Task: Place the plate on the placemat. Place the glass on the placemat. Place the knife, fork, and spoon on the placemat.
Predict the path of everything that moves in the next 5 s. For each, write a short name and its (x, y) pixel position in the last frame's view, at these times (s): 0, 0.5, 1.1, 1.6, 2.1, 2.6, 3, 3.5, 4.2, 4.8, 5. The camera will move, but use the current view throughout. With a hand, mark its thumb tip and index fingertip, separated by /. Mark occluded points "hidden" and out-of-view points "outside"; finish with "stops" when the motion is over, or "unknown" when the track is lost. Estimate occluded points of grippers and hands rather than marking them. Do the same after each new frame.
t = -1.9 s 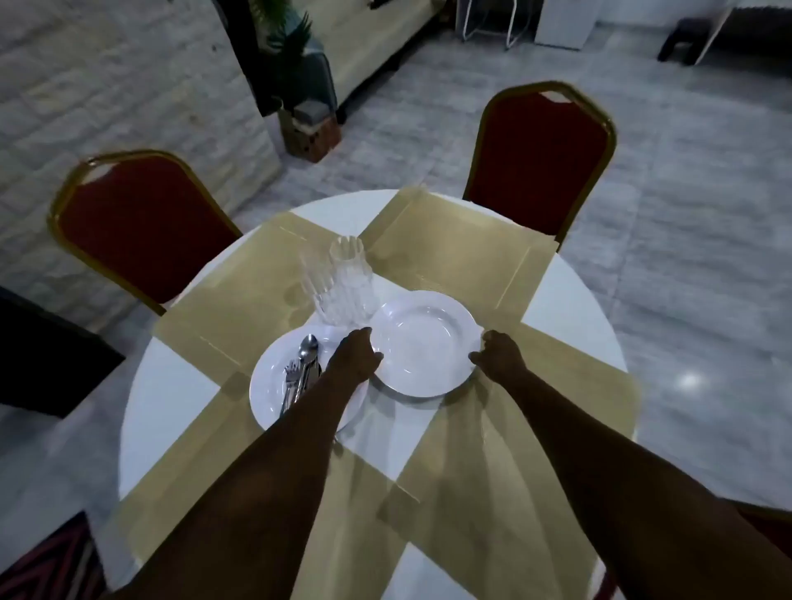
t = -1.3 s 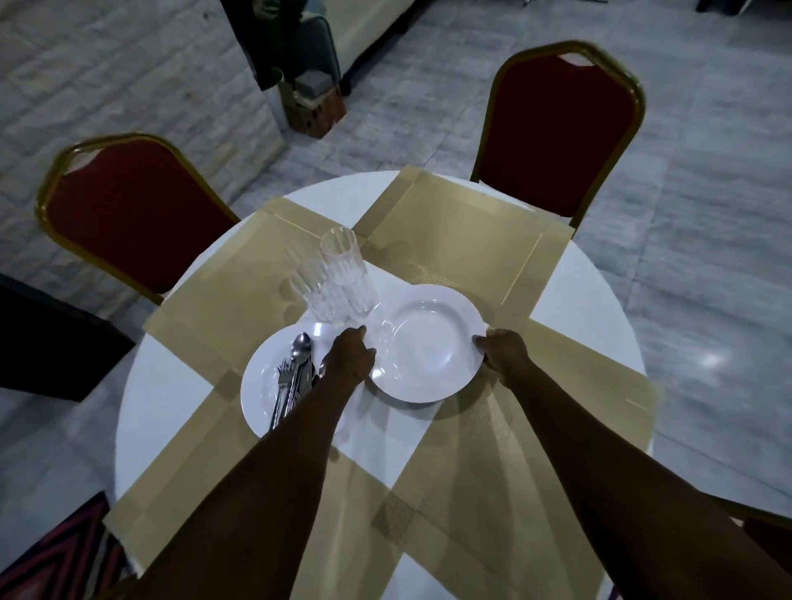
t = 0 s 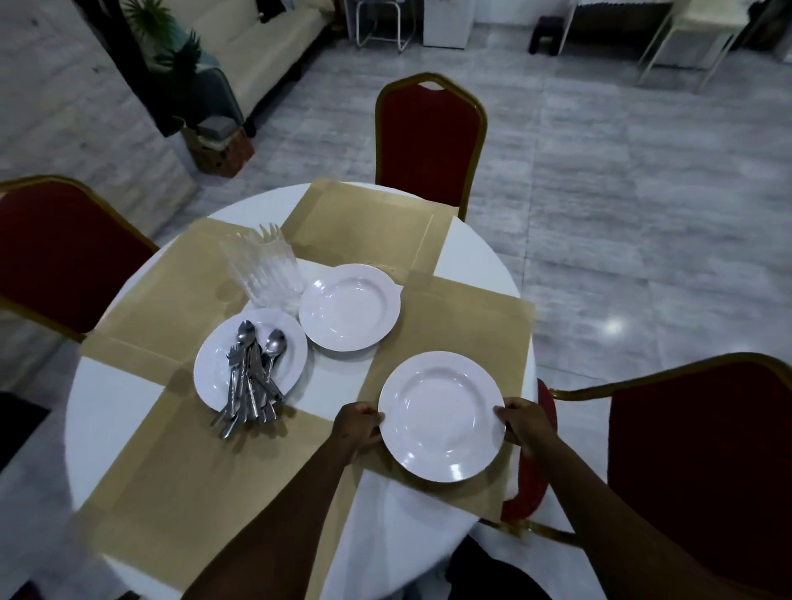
clear drinking glass: hidden hidden hidden (286, 274) (296, 257) (414, 254) (433, 273) stops
left hand: (382, 418)/(386, 415) (388, 422)/(387, 421) (299, 351)/(288, 344) (269, 312)/(253, 303) (271, 315)/(259, 307) (356, 315)/(344, 306) (368, 335)/(356, 326) (327, 366)/(321, 359) (222, 393)/(218, 390) (230, 369)/(234, 366) (227, 369)/(233, 363)
right hand: (497, 410)/(494, 407) (498, 403)/(495, 402) (381, 330)/(390, 312) (281, 284)/(296, 255) (277, 259)/(296, 244) (403, 258)/(422, 244) (423, 275)/(441, 262) (413, 333)/(430, 313) (300, 389)/(302, 380) (276, 371)/(279, 370) (266, 372)/(274, 365)

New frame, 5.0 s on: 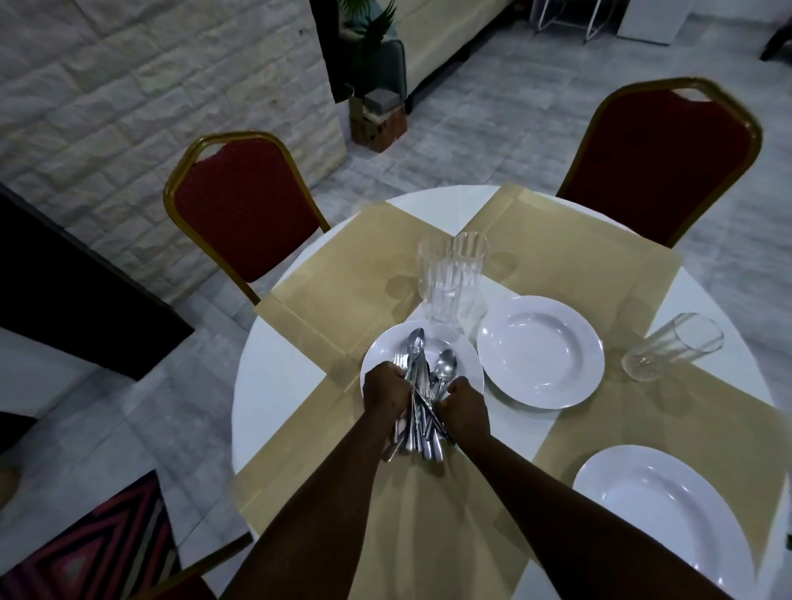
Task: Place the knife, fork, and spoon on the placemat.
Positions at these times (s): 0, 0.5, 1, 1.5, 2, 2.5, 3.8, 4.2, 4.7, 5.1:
silver table knife: hidden hidden (418, 384) (420, 403) (694, 454) (770, 459) outside stops
silver fork: hidden hidden (387, 379) (384, 398) (504, 403) (579, 411) (725, 434) (722, 427) (745, 424) (745, 424)
silver spoon: hidden (393, 372) (385, 363) (379, 380) (504, 388) (574, 393) (596, 399) (587, 401) (626, 400) (688, 418)
left hand: (400, 384)/(404, 377) (397, 400)/(388, 401) (397, 397)/(387, 396) (391, 399)/(385, 396) (513, 415)/(514, 413) (576, 413)/(574, 413) (608, 421)/(605, 415) (604, 419)/(594, 416) (638, 417)/(638, 417) (684, 428)/(677, 426)
right hand: (440, 401)/(448, 395) (415, 411)/(424, 409) (419, 416)/(423, 412) (452, 405)/(441, 419) (710, 485)/(704, 485) (744, 475)/(732, 473) (756, 469)/(756, 464) (754, 461)/(752, 460) (693, 446)/(690, 447) (730, 456)/(731, 453)

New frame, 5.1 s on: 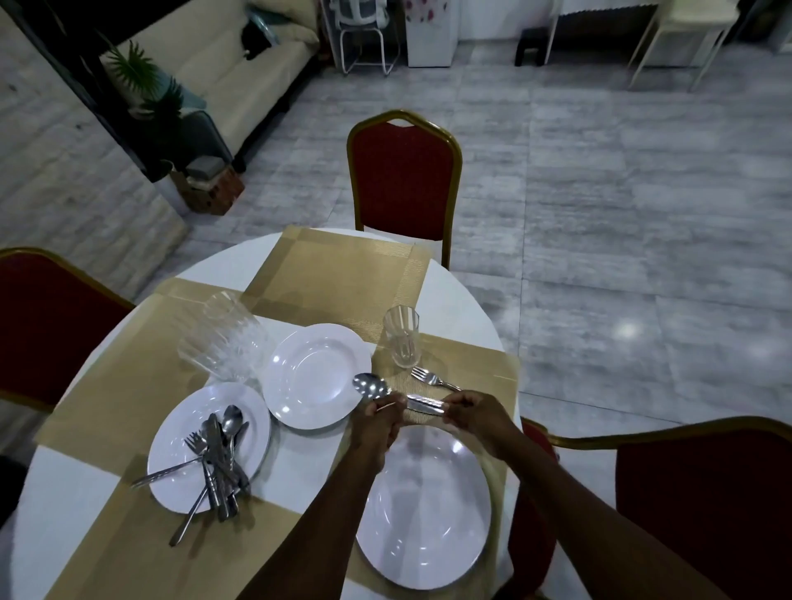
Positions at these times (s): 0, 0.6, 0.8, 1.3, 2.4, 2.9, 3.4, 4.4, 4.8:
silver table knife: (427, 401) (427, 401) (427, 401) (443, 383) (452, 397) (462, 402) (454, 405) (450, 412) (450, 414)
silver fork: (436, 381) (436, 381) (436, 381) (436, 381) (453, 388) (461, 391) (451, 388) stops
silver spoon: (396, 396) (457, 367) stops
left hand: (408, 403)/(404, 403) (392, 385)/(383, 389) (399, 371)/(378, 362) (414, 348)/(387, 329) (432, 403)/(428, 387) (446, 394)/(438, 364) (411, 403)/(417, 382) (414, 395)/(411, 393) (416, 397)/(410, 394)
right hand: (444, 411)/(442, 409) (495, 384)/(494, 383) (497, 388)/(497, 380) (459, 399)/(473, 387) (468, 412)/(478, 391) (469, 396)/(484, 374) (480, 421)/(483, 407) stops

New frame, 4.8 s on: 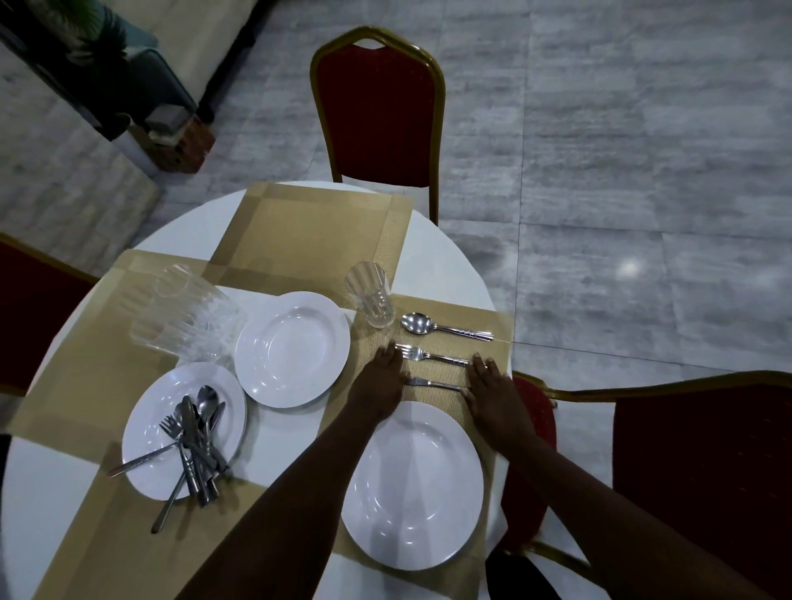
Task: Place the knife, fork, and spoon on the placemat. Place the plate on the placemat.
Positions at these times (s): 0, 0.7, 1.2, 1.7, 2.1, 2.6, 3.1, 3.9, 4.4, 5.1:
left hand: (398, 368)/(395, 362) (423, 429)/(397, 392) outside/(511, 522) outside outside outside (683, 143)/(640, 143) (463, 186)/(436, 202) (340, 250)/(320, 268) (295, 374)/(287, 403)
right hand: (463, 390)/(471, 366) (480, 418)/(487, 387) outside/(708, 572) outside outside outside (760, 68)/(721, 51) (478, 128)/(446, 125) (334, 201)/(303, 206) (283, 299)/(268, 297)

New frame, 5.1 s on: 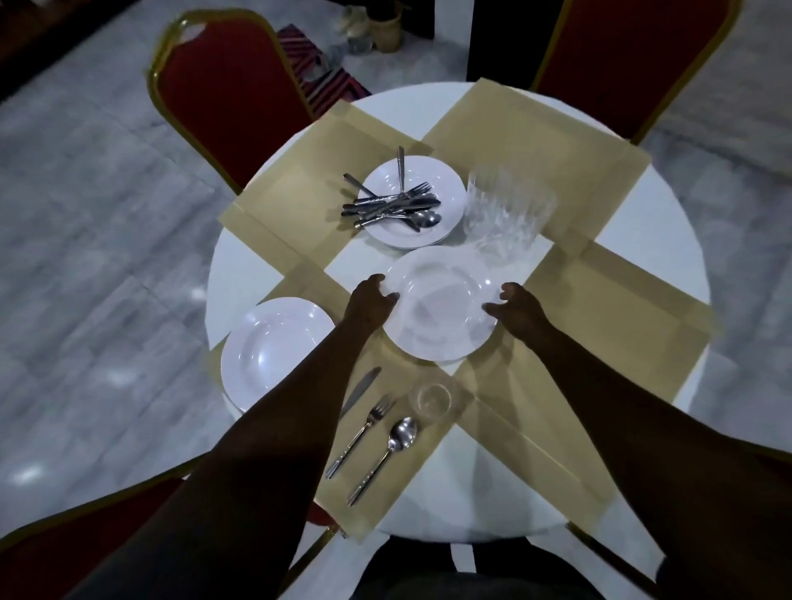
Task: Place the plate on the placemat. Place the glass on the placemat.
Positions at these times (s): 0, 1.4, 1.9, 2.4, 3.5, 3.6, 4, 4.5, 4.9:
white dinner plate: (439, 303) (567, 408) (584, 381) stops
clear drinking glass: (525, 219) (525, 219) (525, 219) (527, 218) (616, 248) stops
left hand: (396, 295)/(381, 281) (508, 370)/(505, 366) (509, 296)/(489, 269) (484, 275)/(464, 251) (518, 300)/(501, 278) (513, 301)/(496, 279) (455, 294)/(437, 276) (357, 245)/(345, 237) (363, 193)/(362, 194)
right hand: (483, 305)/(502, 292) (637, 425)/(636, 422) (569, 305)/(590, 278) (509, 230)/(547, 196) (597, 259)/(637, 239) (598, 267)/(633, 255) (547, 300)/(564, 288) (434, 237)/(437, 228) (410, 228)/(410, 224)

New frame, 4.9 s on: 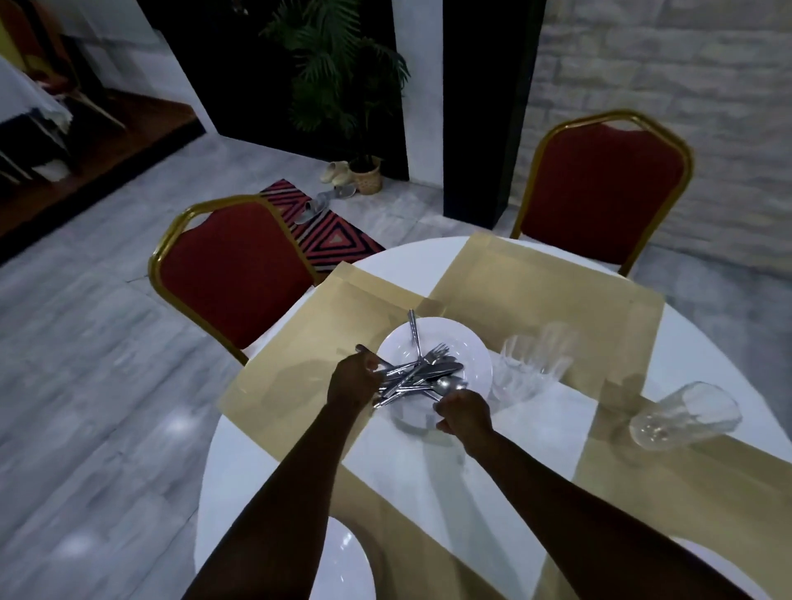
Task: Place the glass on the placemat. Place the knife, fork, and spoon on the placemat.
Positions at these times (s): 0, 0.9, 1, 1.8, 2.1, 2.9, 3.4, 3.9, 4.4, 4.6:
silver spoon: (436, 387) (443, 382) (445, 381) (456, 395) (458, 407) (542, 473) (739, 552) (778, 486) (751, 473) outside
silver table knife: hidden hidden hidden (421, 379) (417, 381) (421, 429) (530, 482) (597, 487) (602, 480) (619, 479)
silver fork: hidden (417, 345) (416, 346) (414, 357) (413, 361) (418, 405) (510, 462) (570, 483) (579, 486) (593, 485)
left hand: (384, 376)/(381, 374) (400, 353)/(402, 353) (402, 350)/(402, 352) (405, 369)/(399, 366) (399, 376)/(393, 373) (431, 432)/(427, 438) (526, 481)/(536, 484) (591, 492)/(602, 494) (597, 485)/(609, 486) (614, 483)/(628, 486)
right hand: (439, 408)/(439, 404) (428, 381)/(425, 383) (432, 376)/(423, 383) (434, 400)/(437, 400) (445, 405)/(447, 403) (541, 477)/(546, 474) (734, 562)/(721, 547) outside/(790, 499) (775, 494)/(763, 490) (750, 510)/(743, 499)

